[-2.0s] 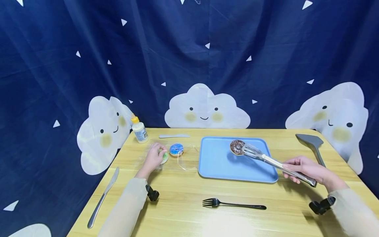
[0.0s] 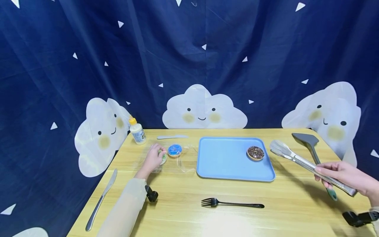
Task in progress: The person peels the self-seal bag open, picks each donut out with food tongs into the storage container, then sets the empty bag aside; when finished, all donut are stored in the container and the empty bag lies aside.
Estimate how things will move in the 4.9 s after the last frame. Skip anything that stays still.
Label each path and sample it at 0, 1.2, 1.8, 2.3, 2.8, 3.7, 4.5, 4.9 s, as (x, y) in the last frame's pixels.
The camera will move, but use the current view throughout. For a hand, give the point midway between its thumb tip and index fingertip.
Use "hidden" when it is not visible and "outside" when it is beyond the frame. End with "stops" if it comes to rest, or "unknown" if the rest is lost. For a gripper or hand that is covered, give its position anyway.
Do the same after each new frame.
metal food tongs: (308, 165) (253, 152) (222, 156) (207, 159) (203, 157) (200, 157) (202, 158) (209, 159)
right hand: (317, 174) (258, 158) (227, 162) (212, 162) (207, 165) (202, 164) (206, 165) (212, 164)

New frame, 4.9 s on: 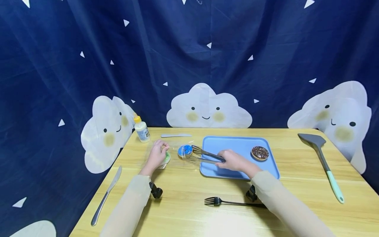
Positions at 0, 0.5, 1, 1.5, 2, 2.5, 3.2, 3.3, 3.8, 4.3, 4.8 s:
metal food tongs: (213, 159) (217, 159) (224, 158) (241, 157) (259, 162) (269, 165) (268, 166) (268, 166) (269, 167) (271, 166) (247, 160)
blue frosted donut: (185, 151) (189, 152) (193, 149) (211, 144) (228, 146) (238, 148) (237, 152) stops
right hand: (215, 163) (220, 164) (227, 162) (247, 162) (266, 168) (276, 171) (276, 172) (276, 172) (277, 175) (279, 173) (253, 165)

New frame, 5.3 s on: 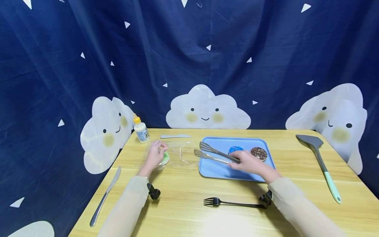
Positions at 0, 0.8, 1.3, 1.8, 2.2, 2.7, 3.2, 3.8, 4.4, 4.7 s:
metal food tongs: (221, 157) (207, 158) (198, 159) (190, 158) (187, 159) (186, 160) (192, 160) (199, 161) (206, 161) (211, 162)
green frosted donut: (165, 157) (165, 157) (165, 157) (165, 157) (165, 157) (165, 156) (167, 157) (170, 158) (177, 158) (182, 159)
right hand: (227, 162) (208, 164) (201, 162) (194, 162) (191, 162) (190, 163) (195, 164) (203, 166) (210, 165) (215, 166)

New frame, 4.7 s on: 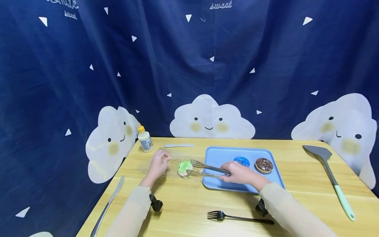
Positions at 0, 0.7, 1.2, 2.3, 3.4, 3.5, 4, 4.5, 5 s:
metal food tongs: (215, 172) (213, 173) (214, 173) (239, 172) (245, 176) (246, 176) (256, 172) (293, 169) (306, 174)
green frosted donut: (185, 168) (184, 168) (185, 168) (207, 161) (215, 163) stops
right hand: (219, 176) (216, 176) (218, 178) (245, 176) (251, 180) (251, 180) (262, 176) (299, 177) (312, 182)

